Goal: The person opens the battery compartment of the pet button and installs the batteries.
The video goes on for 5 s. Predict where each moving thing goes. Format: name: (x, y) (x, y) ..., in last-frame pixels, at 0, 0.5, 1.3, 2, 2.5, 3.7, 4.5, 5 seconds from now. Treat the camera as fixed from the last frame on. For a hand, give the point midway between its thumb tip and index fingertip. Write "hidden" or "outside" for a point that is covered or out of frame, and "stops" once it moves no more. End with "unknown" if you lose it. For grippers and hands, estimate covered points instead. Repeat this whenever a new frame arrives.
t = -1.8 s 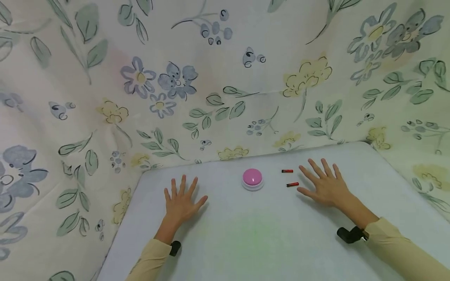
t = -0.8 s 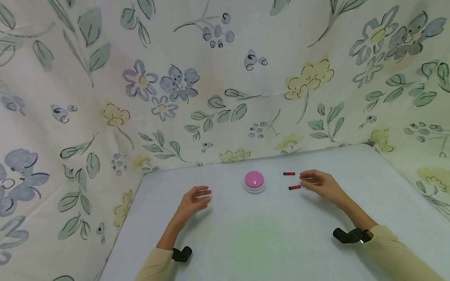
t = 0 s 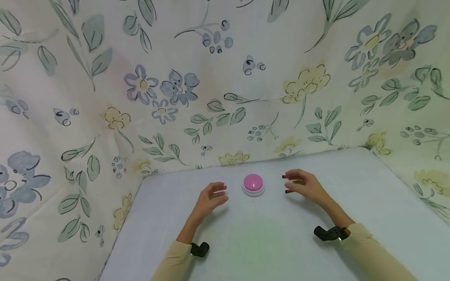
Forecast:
left hand: (225, 192) (231, 188) (245, 182) (250, 183) (250, 185) (252, 189) stops
right hand: (287, 180) (275, 181) (259, 183) (257, 184) (257, 186) (259, 192) stops

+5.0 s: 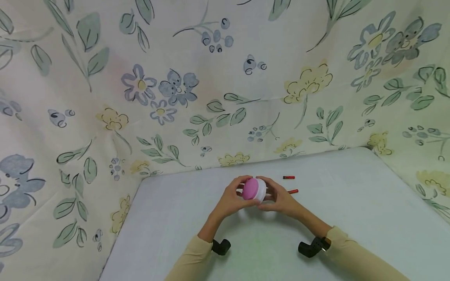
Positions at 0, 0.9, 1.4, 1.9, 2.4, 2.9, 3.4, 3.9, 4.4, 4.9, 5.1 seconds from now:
white battery cover: hidden hidden (262, 195) (261, 195) (258, 199) (256, 201) stops
left hand: (255, 190) (256, 191) (255, 194) (256, 194) (253, 197) stops

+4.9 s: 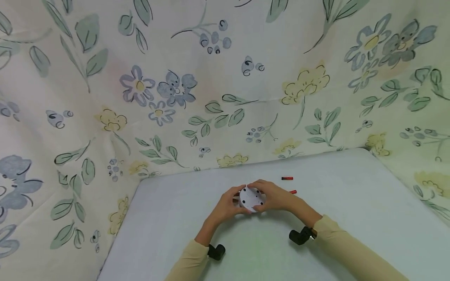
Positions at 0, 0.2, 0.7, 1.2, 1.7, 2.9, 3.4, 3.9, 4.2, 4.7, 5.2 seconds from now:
white battery cover: (252, 201) (251, 201) (252, 200) (252, 200) (252, 200) (255, 199) (257, 198) (259, 196) (260, 194) (265, 192) (279, 198)
right hand: (250, 199) (250, 199) (251, 198) (252, 197) (252, 197) (252, 196) (255, 196) (258, 198) (262, 196) (272, 194) (286, 199)

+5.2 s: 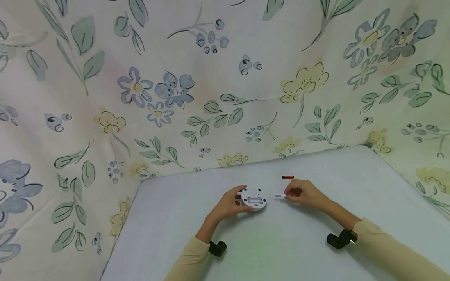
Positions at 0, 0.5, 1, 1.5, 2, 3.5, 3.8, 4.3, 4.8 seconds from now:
white battery cover: (280, 197) (285, 203) stops
red and black battery: (288, 177) (288, 177) (288, 177) (288, 177) (288, 177) (293, 176) (293, 178) (289, 182) (281, 184)
right hand: (287, 198) (290, 204) (295, 192) (301, 182) (295, 179) (298, 179) (298, 181) (294, 186) (286, 187)

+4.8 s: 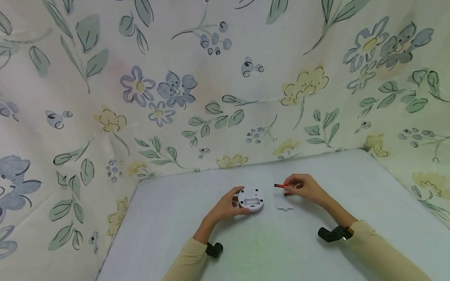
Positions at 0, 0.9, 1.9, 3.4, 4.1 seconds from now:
red and black battery: (281, 186) (262, 195) (252, 200) stops
right hand: (285, 189) (265, 197) (257, 201) (262, 202) (261, 203)

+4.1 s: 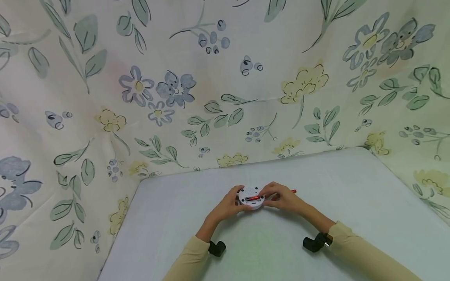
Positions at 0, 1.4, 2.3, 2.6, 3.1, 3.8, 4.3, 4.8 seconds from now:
right hand: (261, 202) (262, 197) (281, 193) (288, 192) (296, 190) (292, 193) stops

